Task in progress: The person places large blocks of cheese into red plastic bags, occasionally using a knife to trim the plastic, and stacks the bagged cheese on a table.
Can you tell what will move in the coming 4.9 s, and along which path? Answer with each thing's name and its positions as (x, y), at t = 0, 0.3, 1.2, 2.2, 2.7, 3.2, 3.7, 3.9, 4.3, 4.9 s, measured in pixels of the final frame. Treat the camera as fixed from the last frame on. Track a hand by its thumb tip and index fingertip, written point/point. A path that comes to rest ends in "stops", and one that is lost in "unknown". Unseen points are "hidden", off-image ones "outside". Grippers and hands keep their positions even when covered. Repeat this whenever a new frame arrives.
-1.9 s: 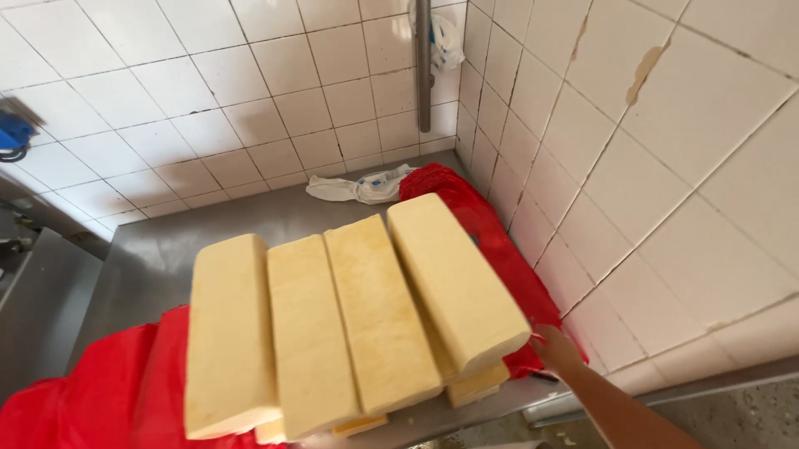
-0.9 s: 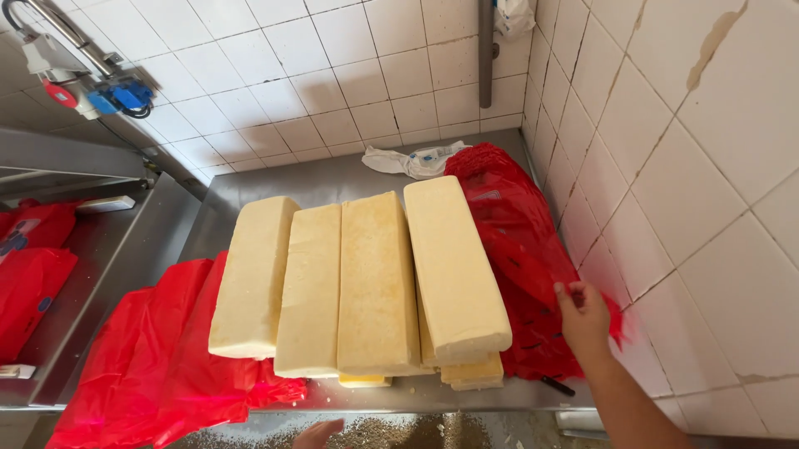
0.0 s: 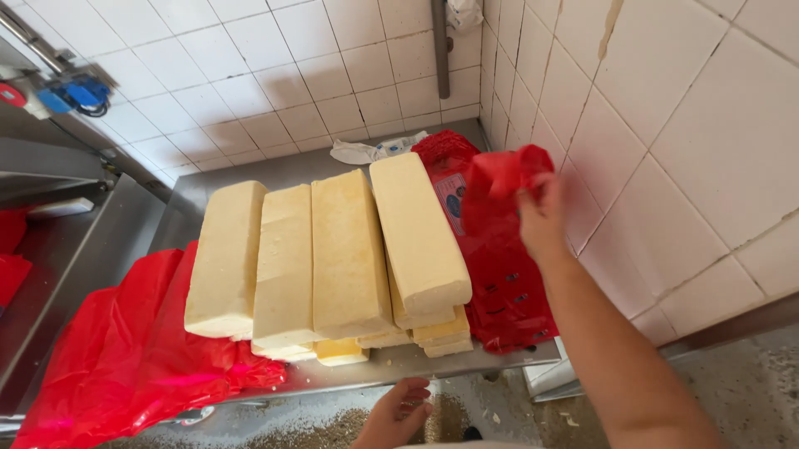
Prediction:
pale yellow cheese block: (419, 233) (419, 233) (419, 233) (419, 233) (419, 233) (419, 233) (418, 234) (417, 251) (423, 244) (435, 216)
red plastic bag: (502, 224) (497, 222) (446, 194) (466, 205) (463, 166) (412, 200) (290, 263) (301, 278) (284, 238) (296, 213)
left hand: (430, 404)/(429, 387) (416, 418)/(417, 403) (395, 163)/(405, 144) (411, 177)/(417, 161) (385, 163)/(379, 148) (414, 230)/(420, 245) (377, 280)/(372, 270) (406, 315)/(391, 288) (394, 219)/(374, 189) (389, 143)/(374, 148)
right hand: (516, 196)/(533, 183) (512, 179)/(517, 177) (473, 116)/(469, 106) (481, 181)/(491, 145) (502, 188)/(543, 184) (502, 180)/(510, 177) (422, 245)/(444, 238) (420, 262)/(442, 251) (515, 248)/(464, 259) (455, 203)/(450, 177)

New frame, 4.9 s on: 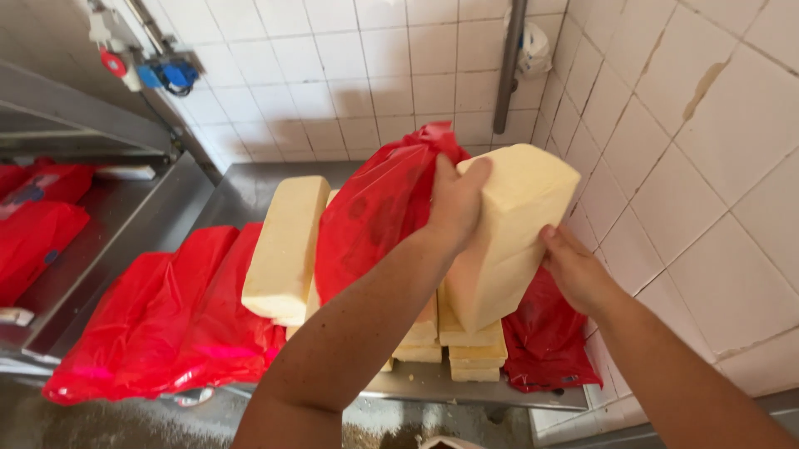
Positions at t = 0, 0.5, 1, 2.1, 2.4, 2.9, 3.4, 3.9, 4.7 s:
pale yellow cheese block: (506, 234) (507, 238) (493, 222) (442, 193) (480, 209) (478, 201) (431, 175) (476, 192) (444, 223)
red plastic bag: (377, 210) (415, 198) (406, 238) (390, 249) (392, 245) (398, 238) (402, 235) (424, 211) (445, 134)
left hand: (489, 159)/(467, 161) (519, 186)/(500, 162) (506, 164)/(484, 176) (482, 164)/(468, 169) (467, 143)/(465, 159) (472, 134)/(473, 148) (482, 132)/(485, 146) (536, 148)/(525, 148) (395, 170)/(417, 162)
right hand: (543, 224)/(532, 200) (553, 245)/(552, 209) (516, 299)/(551, 256) (487, 336)/(525, 295) (459, 317)/(514, 307) (455, 308)/(512, 301) (501, 405)/(505, 432) (524, 249)/(553, 239) (535, 440)/(541, 387)

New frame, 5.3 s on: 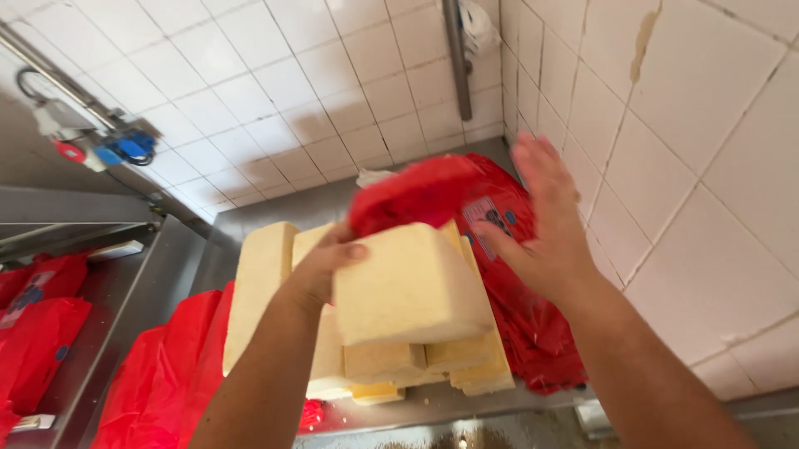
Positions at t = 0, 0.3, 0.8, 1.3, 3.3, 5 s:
pale yellow cheese block: (409, 287) (460, 294) (452, 287) (451, 295) (241, 349) hidden
red plastic bag: (418, 193) (444, 196) (439, 188) (442, 189) (217, 333) hidden
left hand: (367, 261)/(387, 213) (429, 264)/(441, 221) (416, 282)/(392, 238) (423, 293)/(394, 293) outside/(163, 370) unknown
right hand: (473, 233)/(510, 155) (493, 163)/(497, 148) (497, 278)/(494, 222) (494, 284)/(509, 268) (266, 417)/(261, 399) (543, 356)/(562, 362)

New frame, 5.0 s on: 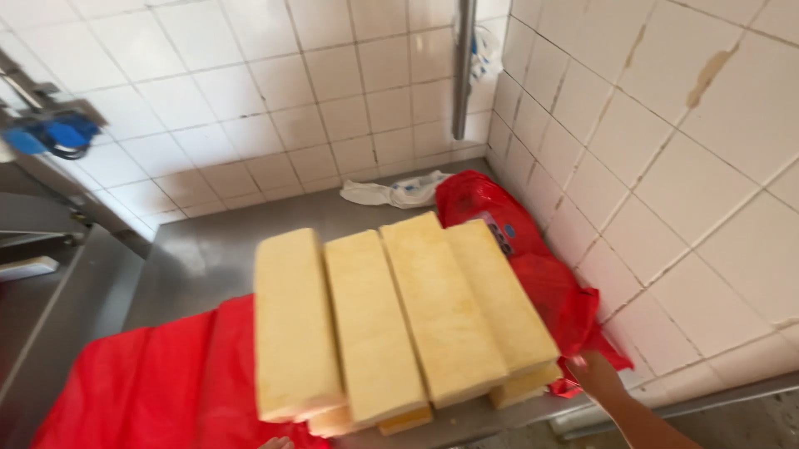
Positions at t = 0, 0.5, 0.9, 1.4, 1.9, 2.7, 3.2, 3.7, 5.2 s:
yellow cheese block: (442, 307) (442, 307) (442, 307) (442, 307) (442, 307) (442, 307) (442, 307) (438, 297) (488, 273)
red plastic bag: (531, 268) (531, 275) (570, 259) (668, 322) (617, 415) (620, 423) outside outside (363, 305)
right hand: (561, 360)/(574, 364) (545, 344)/(545, 339) (593, 245)/(589, 238) (754, 324)/(741, 310) (671, 391)/(694, 337) (642, 438)/(610, 414) (551, 357)/(523, 336) (483, 311)/(462, 307) (529, 306)/(532, 250)

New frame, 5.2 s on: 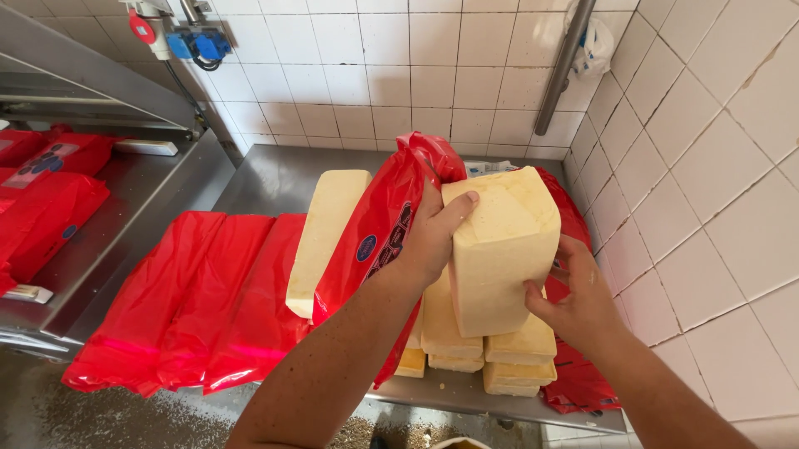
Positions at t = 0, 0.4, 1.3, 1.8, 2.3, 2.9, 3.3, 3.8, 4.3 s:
yellow cheese block: (502, 249) (498, 251) (414, 274) (517, 251) (599, 266) (497, 247) (442, 278) stops
red plastic bag: (378, 237) (378, 239) (359, 213) (403, 217) (481, 188) (436, 206) (426, 181) (432, 187) (436, 186)
left hand: (481, 195)/(466, 178) (471, 200)/(465, 183) (344, 241)/(364, 229) (495, 198)/(474, 170) (646, 208)/(610, 171) (495, 186)/(461, 156) (410, 226)/(412, 190) (413, 232)/(409, 199) (421, 230)/(418, 199)
right hand: (528, 289)/(550, 239) (568, 309)/(556, 297) outside/(563, 448) (562, 328)/(577, 277) (596, 353)/(608, 325) (588, 422)/(573, 385) (557, 356)/(549, 320) (517, 285)/(514, 283) (521, 287)/(522, 280)

